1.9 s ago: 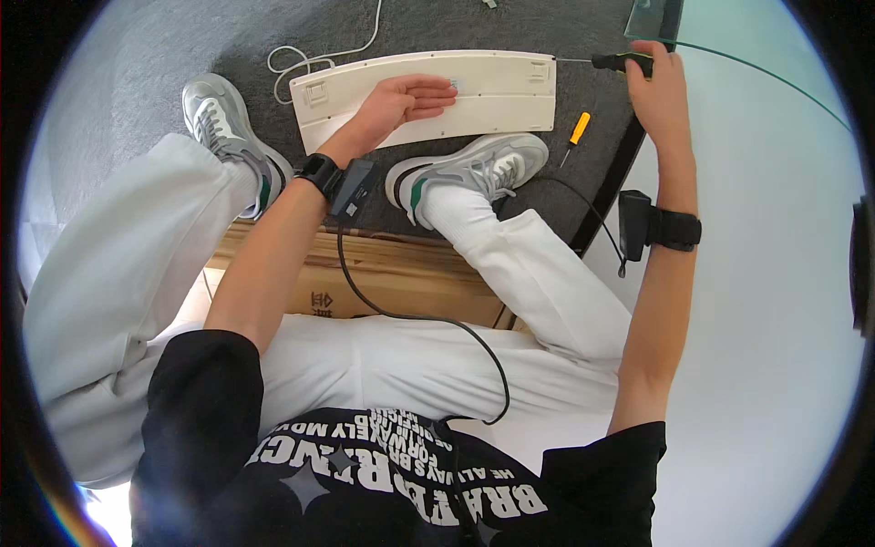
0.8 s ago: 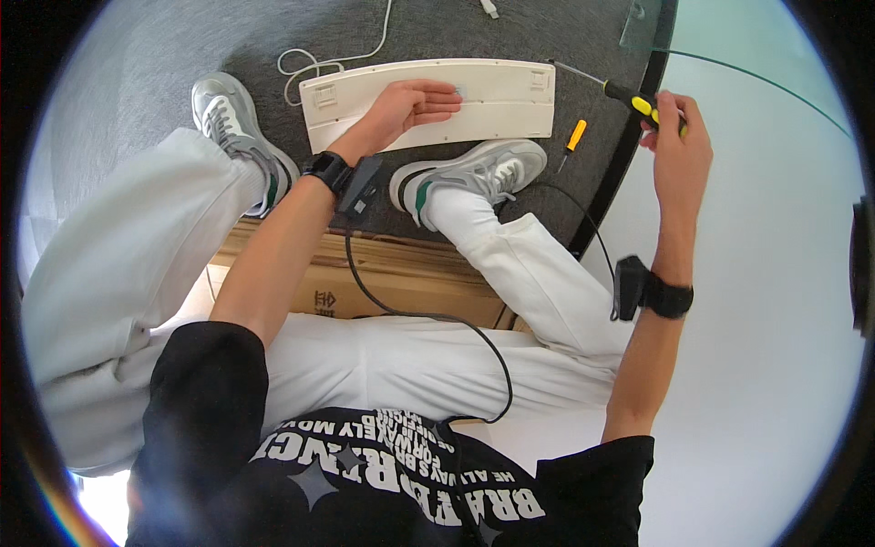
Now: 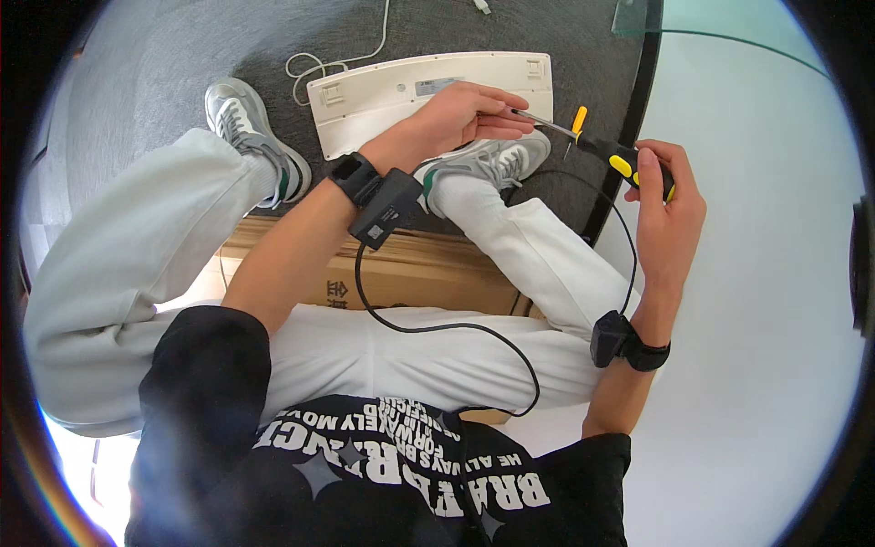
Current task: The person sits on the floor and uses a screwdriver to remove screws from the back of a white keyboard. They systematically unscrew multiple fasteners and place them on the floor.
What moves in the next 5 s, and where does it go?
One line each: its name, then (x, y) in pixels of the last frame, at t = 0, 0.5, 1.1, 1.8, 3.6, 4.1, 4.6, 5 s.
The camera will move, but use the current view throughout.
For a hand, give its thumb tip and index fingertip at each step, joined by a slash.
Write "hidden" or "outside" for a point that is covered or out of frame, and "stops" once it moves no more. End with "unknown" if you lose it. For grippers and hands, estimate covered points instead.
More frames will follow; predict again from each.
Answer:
black and yellow screwdriver: (604, 150) (604, 112) (586, 100) (577, 96) (578, 100) (573, 93) (578, 95) (581, 104)
left hand: (502, 100)/(522, 108) (463, 107)/(478, 110) (432, 110)/(464, 101) (416, 96)/(442, 82) (396, 87)/(423, 76) stops
right hand: (647, 150)/(641, 149) (626, 105)/(630, 109) (607, 90)/(614, 97) (588, 104)/(591, 87) (596, 90)/(613, 98) (589, 83)/(605, 90) (591, 96)/(590, 74) (606, 104)/(613, 112)

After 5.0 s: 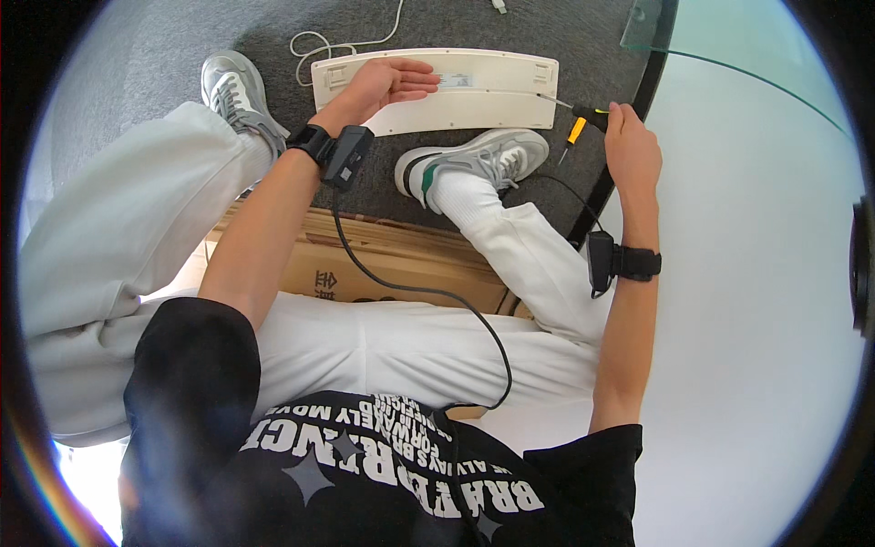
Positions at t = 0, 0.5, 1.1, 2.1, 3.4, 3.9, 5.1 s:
right hand: (610, 116)/(615, 123) (607, 114)/(620, 124) (610, 104)/(616, 98) (596, 112)/(622, 95) (601, 104)/(623, 81) (619, 107)/(631, 100) (600, 100)/(617, 113)

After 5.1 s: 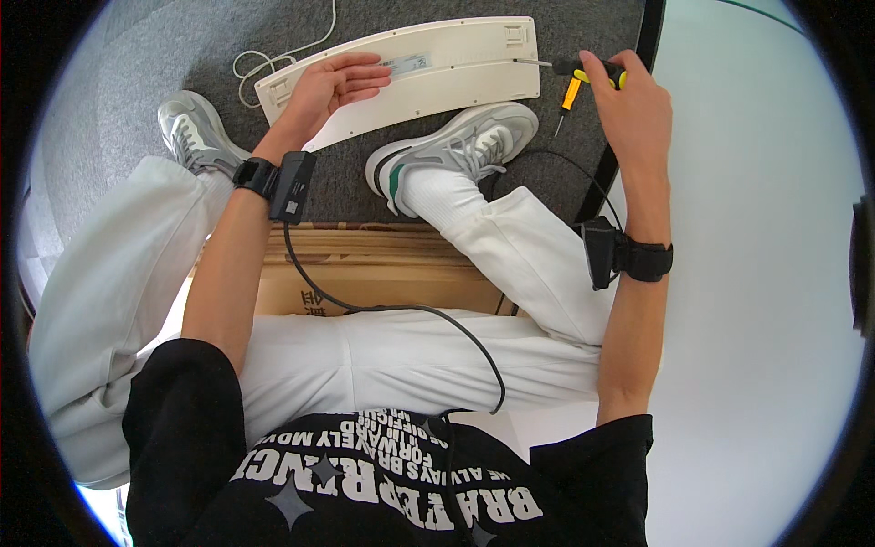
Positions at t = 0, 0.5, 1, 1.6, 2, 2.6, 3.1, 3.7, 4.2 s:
black and yellow screwdriver: (570, 67) (562, 58) (567, 67) (569, 76) (564, 70) (565, 66) (567, 74) (572, 70) (576, 84)
right hand: (586, 58)/(612, 71) (561, 38)/(591, 52) (578, 68)/(592, 53) (581, 72)/(603, 71) (575, 68)/(591, 64) (577, 30)/(601, 49) (593, 91)/(581, 75) (596, 54)/(601, 59) (611, 65)/(621, 117)

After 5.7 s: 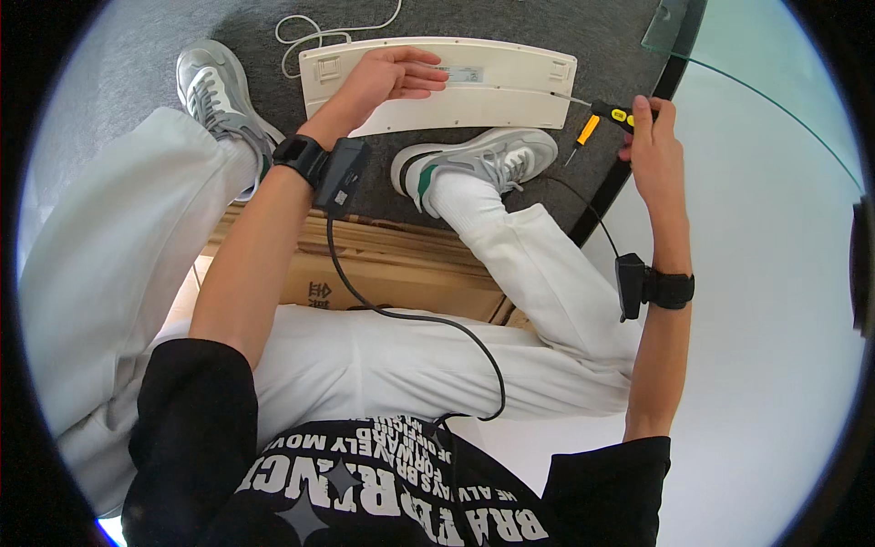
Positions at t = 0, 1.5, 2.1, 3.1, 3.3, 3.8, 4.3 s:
black and yellow screwdriver: (606, 111) (600, 138) (631, 165) (602, 125) (599, 122) (598, 114) (595, 104)
left hand: (405, 75)/(435, 60) (393, 73)/(422, 57) (372, 72)/(398, 59) (377, 50)/(402, 35) (377, 49)/(402, 34) (377, 54)/(401, 34) (380, 55)/(406, 35)
right hand: (634, 107)/(639, 110) (615, 153)/(620, 151) (641, 193)/(640, 178) (624, 129)/(617, 133) (621, 127)/(615, 132) (618, 112)/(612, 119) (609, 100)/(613, 109)

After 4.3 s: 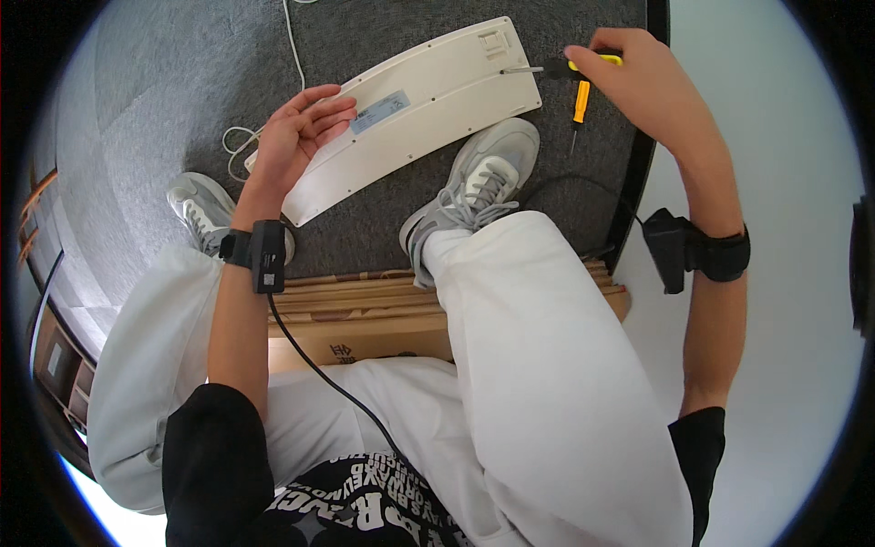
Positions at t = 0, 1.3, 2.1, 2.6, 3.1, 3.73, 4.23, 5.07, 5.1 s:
black and yellow screwdriver: (559, 67) (573, 79) (561, 74) (552, 66) (550, 74) (545, 85) (564, 88) (546, 73) (541, 70)
left hand: (315, 123)/(335, 88) (363, 74)/(380, 44) (371, 72)/(392, 48) (369, 65)/(393, 47) (373, 81)/(392, 48) (367, 72)/(390, 50) (365, 83)/(386, 48) stops
right hand: (568, 54)/(594, 62) (598, 77)/(607, 96) (575, 61)/(586, 89) (564, 59)/(581, 58) (585, 101)/(556, 59) (565, 76)/(590, 83) (608, 122)/(597, 106) (573, 83)/(573, 74) (570, 85)/(563, 71)

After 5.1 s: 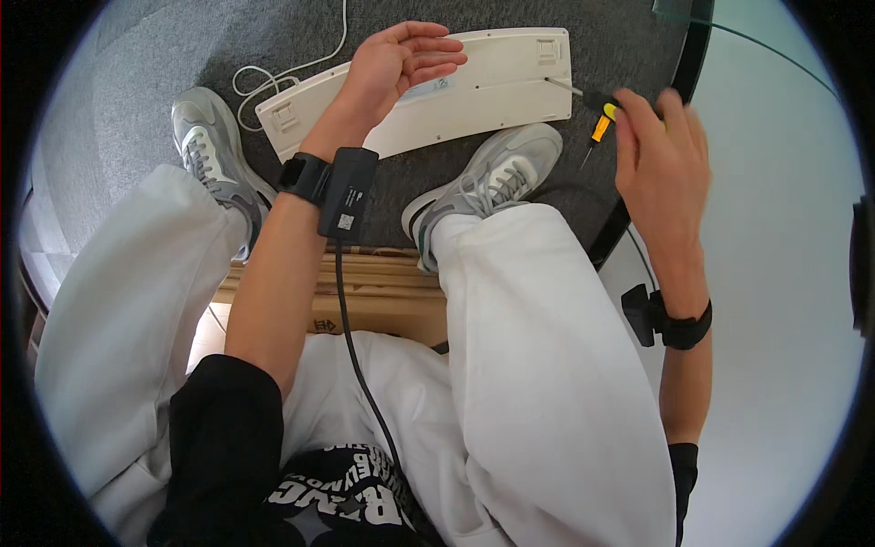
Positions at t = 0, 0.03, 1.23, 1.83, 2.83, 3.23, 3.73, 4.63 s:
black and yellow screwdriver: (597, 101) (594, 98) (610, 118) (606, 120) (610, 129) (613, 131) (613, 138) (584, 123)
right hand: (617, 117)/(619, 109) (615, 118)/(613, 105) (629, 143)/(641, 116) (622, 145)/(639, 118) (632, 166)/(647, 130) (646, 165)/(648, 160) (642, 179)/(655, 163) (595, 162)/(594, 158)

